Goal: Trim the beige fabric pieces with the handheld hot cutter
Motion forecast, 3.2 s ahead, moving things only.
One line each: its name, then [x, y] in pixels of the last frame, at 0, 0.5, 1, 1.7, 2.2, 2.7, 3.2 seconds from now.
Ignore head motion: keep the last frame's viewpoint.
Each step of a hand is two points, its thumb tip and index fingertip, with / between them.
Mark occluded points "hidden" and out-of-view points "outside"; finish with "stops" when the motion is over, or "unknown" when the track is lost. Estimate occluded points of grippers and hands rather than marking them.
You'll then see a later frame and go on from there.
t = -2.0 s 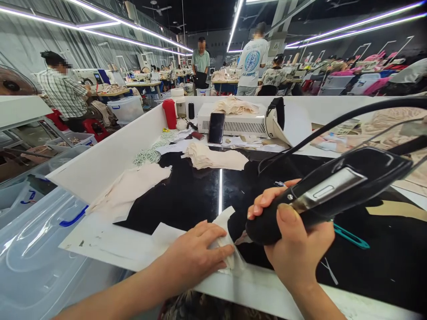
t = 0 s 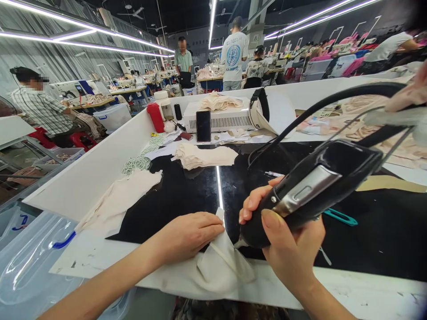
black handheld hot cutter: [311, 191] [310, 191] [303, 183] [293, 176] [285, 173] [272, 172] [298, 146]
beige fabric piece: [213, 262] [218, 265] [223, 267] [228, 268] [226, 268] [223, 254] [218, 255]
left hand: [215, 235]/[224, 231] [224, 280]/[231, 247] [228, 279]/[235, 248] [232, 278]/[237, 248] [232, 279]/[238, 248] [233, 280]/[237, 244] [224, 232]/[223, 228]
right hand: [257, 204]/[269, 188] [259, 204]/[274, 191] [259, 194]/[275, 181] [246, 185]/[265, 177] [245, 180]/[264, 173] [241, 177]/[255, 171] [259, 168]/[271, 160]

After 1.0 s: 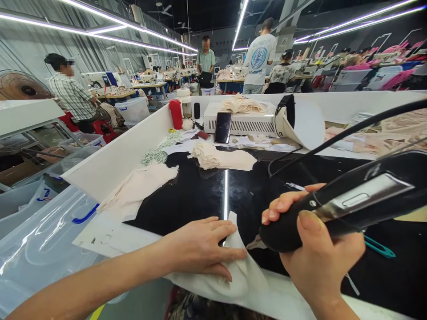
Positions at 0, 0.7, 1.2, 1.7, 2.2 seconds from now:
black handheld hot cutter: [347, 200] [333, 190] [323, 185] [303, 183] [334, 160]
beige fabric piece: [230, 271] [235, 272] [233, 272] [230, 257] [224, 257]
left hand: [234, 283]/[244, 254] [238, 284]/[247, 254] [238, 285]/[248, 255] [240, 285]/[246, 251] [233, 236]/[232, 232]
right hand: [291, 203]/[307, 193] [274, 192]/[295, 187] [273, 187]/[293, 182] [267, 183]/[282, 179] [285, 177]/[297, 170]

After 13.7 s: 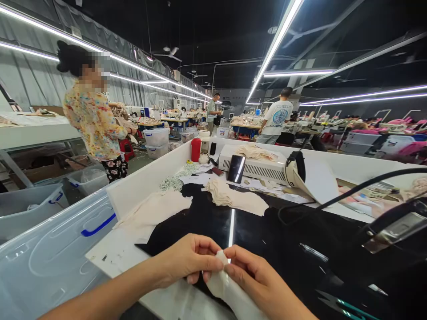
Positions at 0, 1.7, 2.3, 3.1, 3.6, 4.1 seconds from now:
beige fabric piece: [228, 286] [238, 191] [236, 196] [241, 197] stops
beige fabric piece: [157, 210] [157, 210] [157, 210] [157, 210] [178, 207] [226, 252]
left hand: [231, 268]/[224, 266] [223, 185]/[223, 187] [221, 195]/[223, 197] [173, 197]/[169, 201] [185, 195]/[182, 199] [227, 248]/[226, 246]

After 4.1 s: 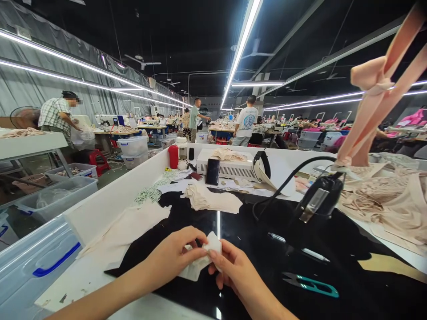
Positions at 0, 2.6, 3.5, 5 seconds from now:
black handheld hot cutter: [316, 203] [316, 203] [316, 203] [303, 210]
beige fabric piece: [202, 256] [206, 272] [206, 268] [216, 287]
left hand: [206, 251]/[206, 250] [201, 263]/[205, 259] [220, 281]/[221, 284] [230, 310]/[231, 306]
right hand: [208, 249]/[205, 256] [227, 235]/[224, 237] [235, 292]/[227, 302] [274, 212]/[290, 210]

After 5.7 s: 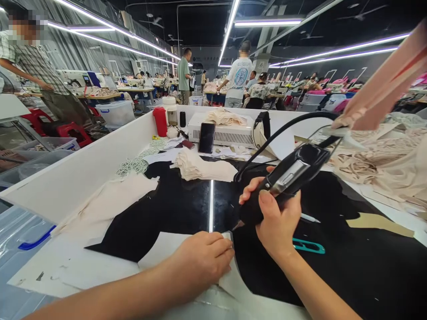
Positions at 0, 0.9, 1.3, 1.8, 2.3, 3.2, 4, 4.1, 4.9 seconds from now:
beige fabric piece: [204, 260] [201, 262] [201, 262] [194, 260] [198, 262] stops
right hand: [254, 186]/[266, 178] [256, 189]/[264, 175] [253, 191]/[262, 177] [251, 190]/[258, 180] [258, 186]/[265, 177] [254, 192]/[263, 177] [250, 190]/[262, 178] [247, 190]/[260, 179] [243, 192]/[256, 182]

